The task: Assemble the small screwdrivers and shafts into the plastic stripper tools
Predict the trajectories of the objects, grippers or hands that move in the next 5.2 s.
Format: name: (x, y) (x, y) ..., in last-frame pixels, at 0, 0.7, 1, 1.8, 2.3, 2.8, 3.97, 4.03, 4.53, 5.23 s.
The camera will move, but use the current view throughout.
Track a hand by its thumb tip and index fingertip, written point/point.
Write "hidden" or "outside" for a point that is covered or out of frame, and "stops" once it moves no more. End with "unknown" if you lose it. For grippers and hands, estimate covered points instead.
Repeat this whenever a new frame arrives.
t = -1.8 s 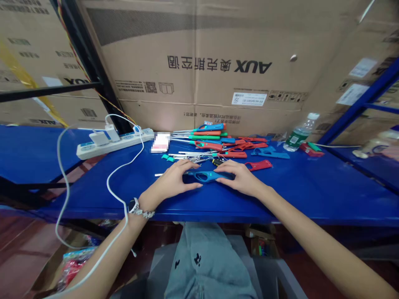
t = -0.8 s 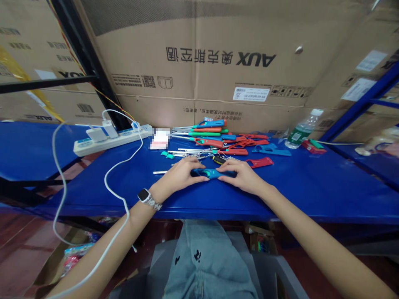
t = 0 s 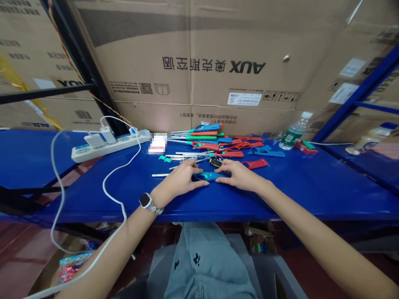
blue plastic tool body with metal shaft: (198, 177) (201, 175) (201, 177) (197, 175) (197, 176) (196, 174) (192, 157) (192, 157) (201, 154) (203, 158)
blue plastic handle cover half: (209, 176) (214, 176) (212, 177) (208, 176) (208, 176) (205, 174) (199, 163) (199, 163) (202, 168) (201, 160)
left hand: (209, 183)/(206, 174) (211, 184)/(209, 173) (211, 185)/(211, 173) (206, 178)/(204, 176) (205, 179)/(203, 177) (204, 177)/(203, 174) (189, 139)/(195, 150) (188, 137)/(195, 149) (205, 141)/(206, 152) (204, 165)/(205, 157)
right hand: (216, 180)/(212, 173) (217, 181)/(218, 176) (211, 178)/(216, 177) (210, 181)/(212, 172) (211, 181)/(220, 181) (204, 180)/(210, 175) (202, 170)/(196, 165) (203, 169)/(196, 163) (198, 164)/(192, 169) (206, 148)/(209, 164)

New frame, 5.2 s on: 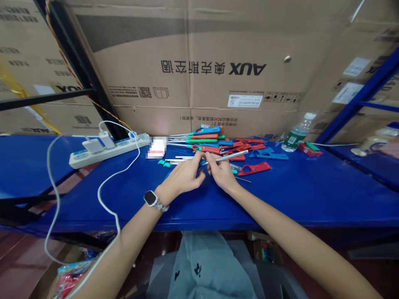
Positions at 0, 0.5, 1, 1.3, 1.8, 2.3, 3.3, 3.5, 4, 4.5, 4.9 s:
blue plastic tool body with metal shaft: (203, 163) (203, 164) (203, 165) (203, 165) (205, 164) (204, 166) (201, 155) (201, 154) (196, 155) (197, 156) (194, 159)
blue plastic handle cover half: (201, 165) (200, 166) (200, 167) (200, 167) (203, 165) (202, 169) (204, 169) (207, 162) (202, 163) (202, 164) (197, 175)
left hand: (204, 170)/(206, 162) (203, 168)/(202, 170) (203, 168)/(203, 169) (204, 169)/(204, 170) (205, 166)/(203, 169) (204, 168)/(207, 166) (203, 134)/(205, 144) (202, 136)/(211, 144) (194, 136)/(201, 150) (199, 137)/(201, 151) (201, 137)/(196, 159)
right hand: (206, 153)/(210, 169) (208, 153)/(212, 171) (207, 152)/(213, 168) (205, 153)/(212, 166) (207, 151)/(213, 169) (203, 156)/(213, 167) (200, 159)/(198, 170) (200, 160)/(200, 170) (196, 167)/(196, 176) (197, 168)/(199, 179) (195, 168)/(206, 186)

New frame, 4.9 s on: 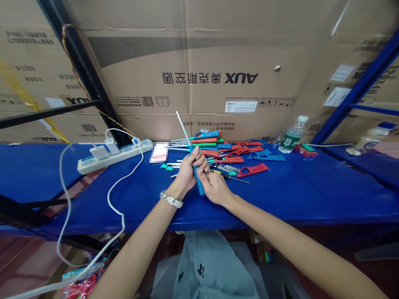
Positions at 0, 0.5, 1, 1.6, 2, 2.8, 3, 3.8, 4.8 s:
blue plastic tool body with metal shaft: (195, 162) (212, 163) (207, 170) (206, 171) (192, 171) (170, 169) (185, 172) (187, 158) (191, 185)
blue plastic handle cover half: (198, 176) (208, 166) (204, 172) (201, 175) (187, 175) (163, 173) (177, 176) (195, 170) (201, 183)
left hand: (200, 141)/(196, 161) (211, 163)/(207, 165) (207, 171)/(206, 166) (206, 176)/(203, 176) (188, 177)/(188, 177) (164, 177)/(165, 175) (181, 181)/(180, 178) (191, 154)/(198, 166) (200, 189)/(198, 183)
right hand: (196, 170)/(206, 187) (218, 153)/(218, 169) (207, 161)/(214, 173) (208, 160)/(215, 175) (195, 166)/(203, 176) (174, 174)/(166, 168) (192, 167)/(189, 168) (195, 175)/(195, 156) (202, 189)/(199, 184)

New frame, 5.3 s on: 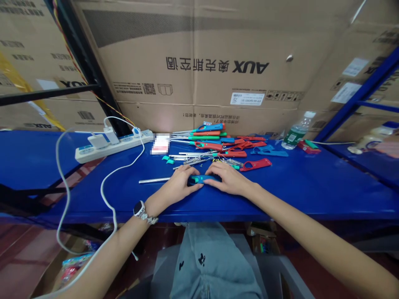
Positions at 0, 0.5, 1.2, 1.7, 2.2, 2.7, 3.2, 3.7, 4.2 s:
blue plastic handle cover half: (204, 179) (203, 178) (202, 171) (208, 165) stops
left hand: (203, 185)/(201, 178) (202, 184)/(199, 176) (200, 186)/(197, 167) (202, 185)/(200, 169) (201, 185)/(202, 175) stops
right hand: (206, 181)/(207, 180) (207, 185)/(205, 175) (212, 170)/(206, 171) (214, 163)/(209, 161) (213, 180)/(211, 177) (209, 179)/(207, 176) (209, 179)/(207, 176) (211, 181)/(208, 178) (209, 176)/(206, 175)

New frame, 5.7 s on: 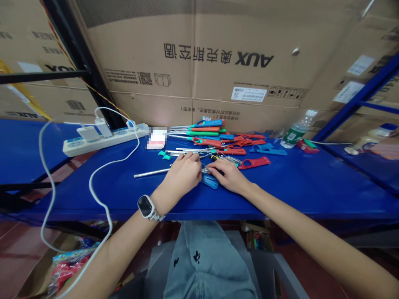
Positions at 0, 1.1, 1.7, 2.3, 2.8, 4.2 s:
blue plastic tool body with metal shaft: (199, 176) (190, 177) (190, 178) (191, 178) (188, 177) (186, 177)
left hand: (198, 170)/(198, 174) (198, 182)/(200, 175) (198, 182)/(200, 175) (199, 182)/(202, 174) (199, 181)/(198, 174) (182, 176)/(188, 175)
right hand: (208, 169)/(204, 170) (207, 180)/(204, 177) (207, 180)/(202, 179) (208, 179)/(200, 180) (207, 182)/(201, 178) (194, 179)/(189, 175)

